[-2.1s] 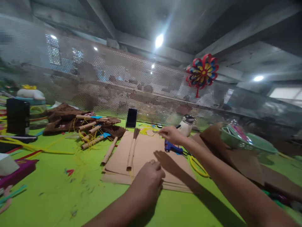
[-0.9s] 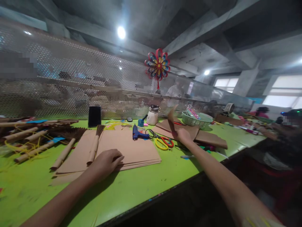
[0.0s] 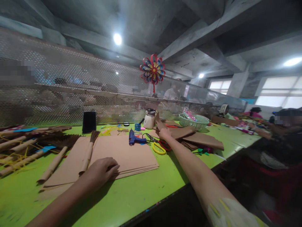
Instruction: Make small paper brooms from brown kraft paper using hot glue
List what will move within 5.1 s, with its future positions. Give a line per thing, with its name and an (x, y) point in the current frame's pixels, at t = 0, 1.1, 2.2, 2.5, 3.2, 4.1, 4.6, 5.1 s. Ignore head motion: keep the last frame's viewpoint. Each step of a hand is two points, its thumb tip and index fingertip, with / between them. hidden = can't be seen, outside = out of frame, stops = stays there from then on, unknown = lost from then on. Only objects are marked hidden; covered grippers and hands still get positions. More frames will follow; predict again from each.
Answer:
left hand: (120, 166)/(117, 172) (118, 163)/(117, 168) (116, 159)/(114, 164) (117, 160)/(113, 165) (117, 161)/(114, 164) (119, 169)/(117, 175) (119, 171)/(116, 177) (120, 172)/(116, 178)
right hand: (159, 132)/(162, 130) (165, 129)/(164, 136) (182, 141)/(177, 133) (178, 137)/(175, 135) (178, 134)/(175, 132) (177, 146)/(172, 141) stops

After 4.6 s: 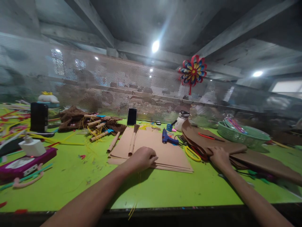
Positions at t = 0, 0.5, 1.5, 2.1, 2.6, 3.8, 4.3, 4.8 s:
large folded brown kraft paper sheet: (208, 143) (208, 142) (207, 141) (210, 131) (215, 120) (214, 120) (195, 138) (170, 157)
left hand: (157, 158)/(154, 163) (158, 159)/(154, 164) (158, 157)/(154, 162) (159, 156)/(156, 161) (159, 155)/(156, 158) (160, 157)/(156, 159) (163, 153)/(161, 155) (153, 139)/(153, 138)
right hand: (213, 155)/(208, 148) (213, 155)/(208, 148) (214, 154)/(208, 148) (222, 140)/(220, 145) (238, 124)/(231, 128) (236, 128)/(226, 131) (190, 168)/(184, 154) (152, 207)/(145, 185)

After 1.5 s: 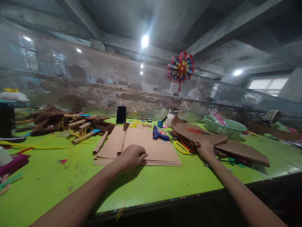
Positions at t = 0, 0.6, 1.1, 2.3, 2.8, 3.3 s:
large folded brown kraft paper sheet: (194, 136) (197, 126) (201, 116) (200, 116) (182, 134) (159, 154)
left hand: (147, 155)/(144, 160) (149, 154)/(146, 159) (149, 153)/(146, 156) (150, 154)/(146, 157) (152, 150)/(151, 152) (142, 138)/(142, 136)
right hand: (200, 147)/(196, 142) (208, 134)/(206, 139) (220, 118)/(215, 122) (219, 122)/(211, 125) (178, 163)/(172, 150) (141, 206)/(133, 185)

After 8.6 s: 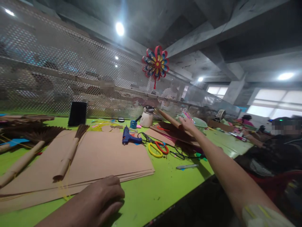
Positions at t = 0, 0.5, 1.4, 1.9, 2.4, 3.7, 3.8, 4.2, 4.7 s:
large folded brown kraft paper sheet: (172, 121) (180, 135) (177, 138) stops
scissors with yellow and red handles: (157, 147) (157, 147) (156, 148) (159, 149) hidden (168, 142) stops
left hand: (127, 201)/(119, 214) (127, 195)/(123, 206) (123, 196)/(123, 203) (121, 197)/(123, 201) (119, 198)/(121, 203) (120, 198)/(122, 203) (121, 197)/(122, 201) stops
right hand: (180, 118)/(180, 122) (169, 135)/(169, 135) (156, 151)/(161, 147) (156, 151)/(160, 151) unknown

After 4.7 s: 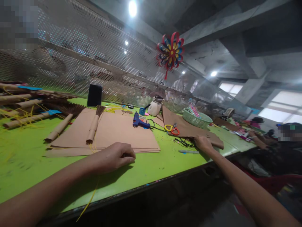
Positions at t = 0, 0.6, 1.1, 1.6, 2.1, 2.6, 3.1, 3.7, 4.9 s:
small brown kraft paper piece: hidden hidden hidden hidden hidden hidden hidden (194, 137) (124, 136)
left hand: (134, 159)/(135, 163) (135, 159)/(135, 163) (135, 159)/(135, 163) (135, 159)/(135, 163) (135, 159)/(135, 163) (133, 161)/(133, 165) (134, 160)/(134, 164) (134, 160)/(135, 163) (122, 128)/(122, 130)
right hand: (197, 140)/(197, 142) (195, 142)/(196, 143) (199, 139)/(197, 138) (197, 141)/(195, 142) (196, 141)/(196, 144) (194, 139)/(195, 142) (193, 138)/(194, 140) (196, 136)/(198, 140) (132, 124)/(137, 133)

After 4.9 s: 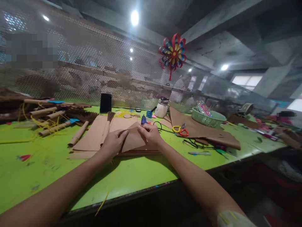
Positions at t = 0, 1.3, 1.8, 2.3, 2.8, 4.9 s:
left hand: (130, 131)/(131, 133) (130, 136)/(130, 130) (128, 132)/(128, 129) (127, 132)/(125, 128) (129, 138)/(131, 127) unknown
right hand: (139, 128)/(145, 135) (140, 135)/(138, 128) (143, 129)/(140, 125) (151, 125)/(149, 120) (143, 134)/(141, 119) (137, 133)/(138, 136)

